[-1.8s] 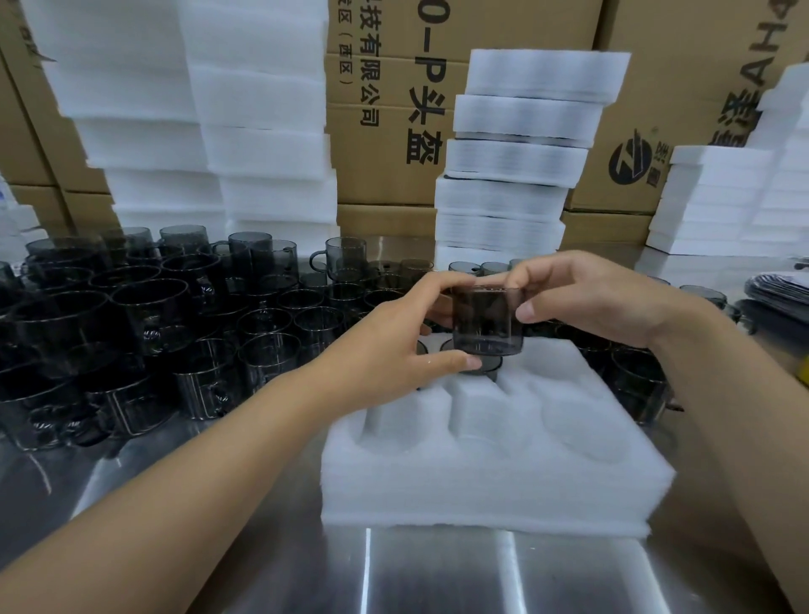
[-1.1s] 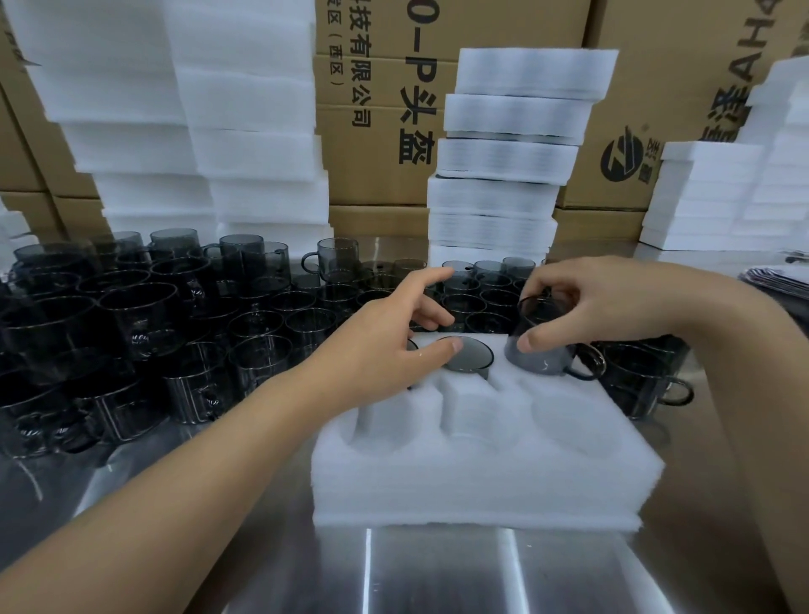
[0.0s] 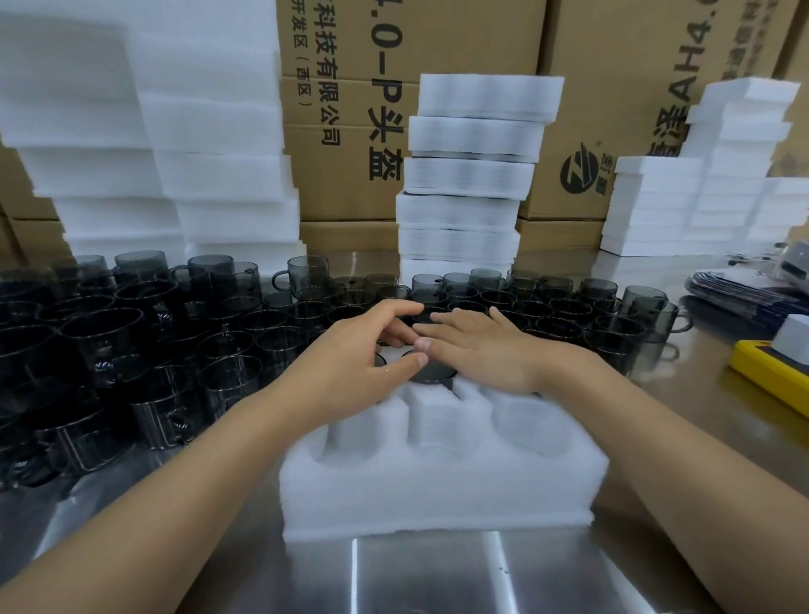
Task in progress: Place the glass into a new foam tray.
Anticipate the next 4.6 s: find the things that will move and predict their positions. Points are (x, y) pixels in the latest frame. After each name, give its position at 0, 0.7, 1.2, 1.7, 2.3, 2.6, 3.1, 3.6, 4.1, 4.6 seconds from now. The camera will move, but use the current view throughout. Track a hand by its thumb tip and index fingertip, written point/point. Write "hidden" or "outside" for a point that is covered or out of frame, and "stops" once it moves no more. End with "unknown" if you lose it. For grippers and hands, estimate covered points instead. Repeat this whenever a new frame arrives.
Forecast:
smoky glass mug: (643, 309) (639, 304) (638, 306) (645, 278) (444, 293) (434, 296) (425, 303) (434, 299) (405, 315) (393, 312)
left hand: (426, 354)/(430, 306) (426, 356)/(437, 326) (427, 358)/(439, 341) (424, 359)/(437, 350) (424, 359)/(434, 350) (424, 358)/(435, 344) (425, 344)/(396, 267) (423, 338)/(419, 279) (444, 350)/(408, 264) (430, 360)/(380, 282)
right hand: (417, 339)/(409, 324) (632, 292)/(639, 288) (624, 302)/(640, 302) (658, 287)/(668, 283) (456, 279)/(456, 287) (473, 245)/(474, 231) (436, 258)/(429, 258) (433, 259)/(426, 265) (396, 326)/(409, 276) (379, 363)/(389, 257)

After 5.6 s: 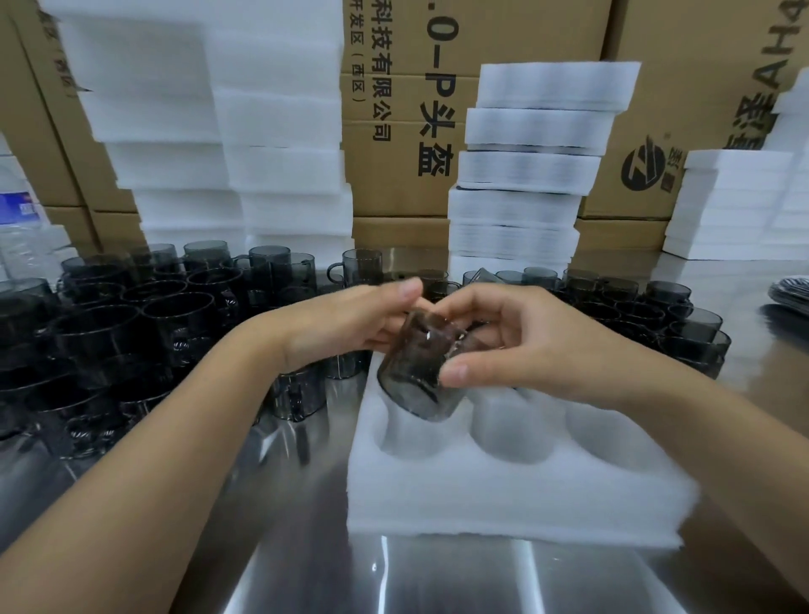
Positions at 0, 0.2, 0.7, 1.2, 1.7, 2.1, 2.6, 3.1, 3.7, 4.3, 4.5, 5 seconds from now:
smoky glass mug: (426, 366) (419, 407) (412, 413) (411, 416) (411, 426) stops
smoky glass mug: (482, 284) (482, 284) (482, 284) (482, 284) (482, 284) (482, 284) (482, 284) (487, 293) (483, 290) (467, 274) (471, 292) (486, 294)
left hand: (442, 293)/(451, 332) (440, 380)/(457, 338) (391, 415)/(392, 382) (391, 425)/(337, 408) (391, 435)/(338, 423) (384, 446)/(337, 426) (389, 434)/(342, 379) (526, 382)/(512, 372) (506, 345)/(521, 334) (435, 271)/(457, 273) (439, 274)/(469, 282) (452, 290)/(480, 278)
right hand: (444, 386)/(422, 330) (419, 454)/(390, 365) (417, 461)/(372, 361) (432, 427)/(391, 377) (429, 447)/(390, 392) (424, 457)/(383, 393) (421, 455)/(385, 390) (498, 286)/(481, 276) (486, 307)/(473, 280) (459, 288)/(489, 292) (468, 319)/(490, 311) (472, 334)/(495, 239)

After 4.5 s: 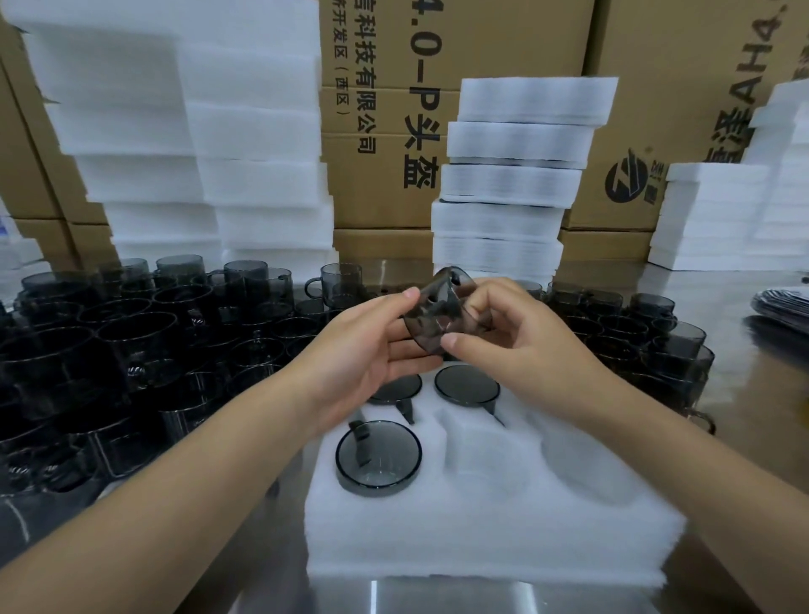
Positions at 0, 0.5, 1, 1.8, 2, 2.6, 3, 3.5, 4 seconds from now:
smoky glass mug: (442, 313) (456, 318) (463, 324) (438, 312) (444, 314) (489, 370) (484, 441) (486, 447) (488, 455)
left hand: (414, 292)/(445, 300) (424, 310)/(456, 295) (437, 344)/(449, 289) (406, 299)/(442, 301) (409, 302)/(447, 302) (410, 301)/(422, 287) (426, 310)/(439, 303) (482, 441)/(500, 353) (477, 464)/(495, 345)
right hand: (441, 340)/(465, 331) (443, 358)/(467, 257) (462, 365)/(452, 269) (452, 354)/(462, 260) (438, 358)/(459, 265) (510, 410)/(459, 335) (510, 498)/(440, 413) (489, 435)/(446, 369) (486, 461)/(459, 381)

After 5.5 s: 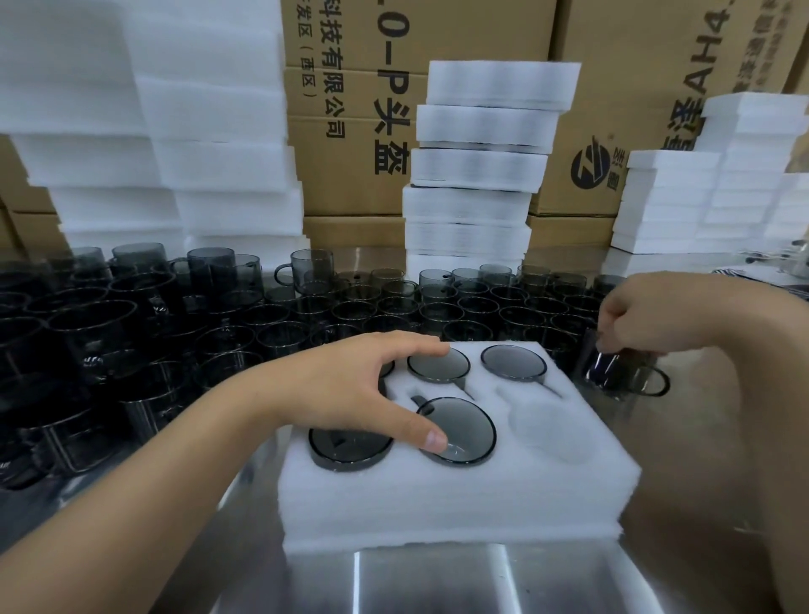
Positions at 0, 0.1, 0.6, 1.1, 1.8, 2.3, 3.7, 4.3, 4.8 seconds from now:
smoky glass mug: (616, 365) (622, 348) (435, 285) (430, 301) (420, 320) (520, 351) (551, 436) (553, 444) (558, 448)
left hand: (445, 450)/(466, 349) (444, 447)/(466, 350) (433, 308)/(414, 271) (425, 347)/(406, 286) (423, 356)/(390, 255) (425, 361)/(425, 294) (425, 350)/(430, 315) (422, 357)/(433, 326) (422, 362)/(432, 320)
right hand: (596, 342)/(620, 350) (592, 316)/(606, 329) (452, 293)/(458, 303) (433, 317)/(429, 306) (437, 347)/(425, 279) (534, 366)/(491, 317) (423, 358)/(400, 300) (413, 386)/(405, 308) (414, 384)/(404, 306)

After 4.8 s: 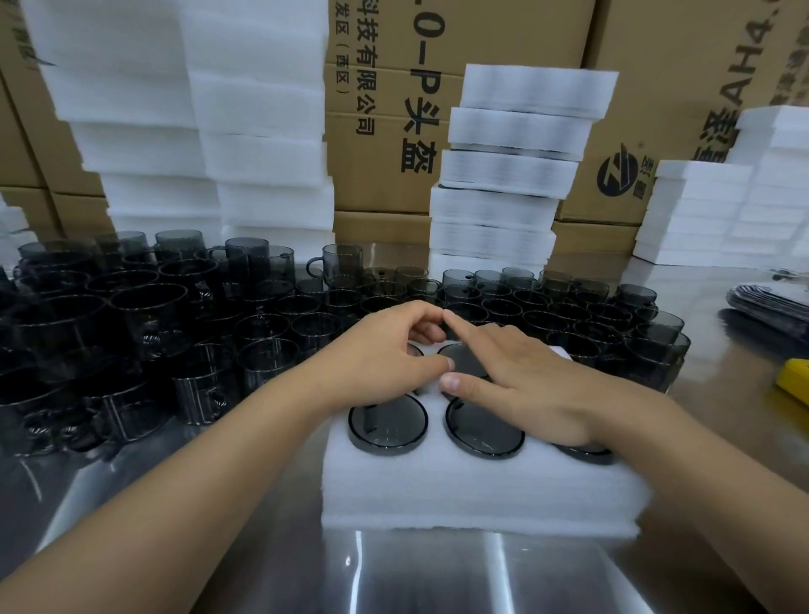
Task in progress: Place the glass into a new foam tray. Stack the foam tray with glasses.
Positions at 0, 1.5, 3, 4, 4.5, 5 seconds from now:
white foam tray: (484, 439) (438, 172) (379, 250) stops
left hand: (452, 358)/(462, 319) (308, 268)/(299, 240) (327, 318)/(311, 302) stops
right hand: (447, 378)/(436, 304) (459, 173)/(467, 142) (378, 147)/(377, 125) (293, 71)/(306, 35) (278, 51)/(299, 44) outside/(330, 29)

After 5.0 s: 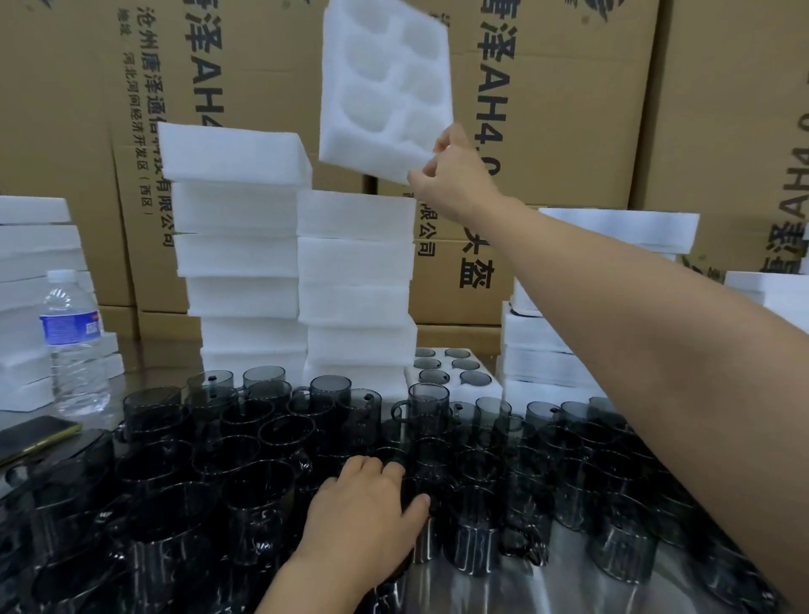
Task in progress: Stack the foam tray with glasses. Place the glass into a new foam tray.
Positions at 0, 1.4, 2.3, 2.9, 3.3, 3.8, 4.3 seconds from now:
white foam tray: (386, 89) outside outside outside outside stops
smoky glass mug: hidden hidden hidden (636, 527) (626, 505) (564, 459) (584, 469)
left hand: (426, 486)/(403, 454) (417, 486)/(404, 444) (594, 507)/(590, 502) (583, 560)/(610, 572) (575, 554)/(586, 559) (574, 486)/(521, 417) (546, 458)/(552, 453)
right hand: (412, 170)/(430, 200) outside outside/(530, 539) (615, 535)/(647, 554) (615, 479)/(626, 495) (594, 462)/(604, 479) (603, 498)/(601, 491)

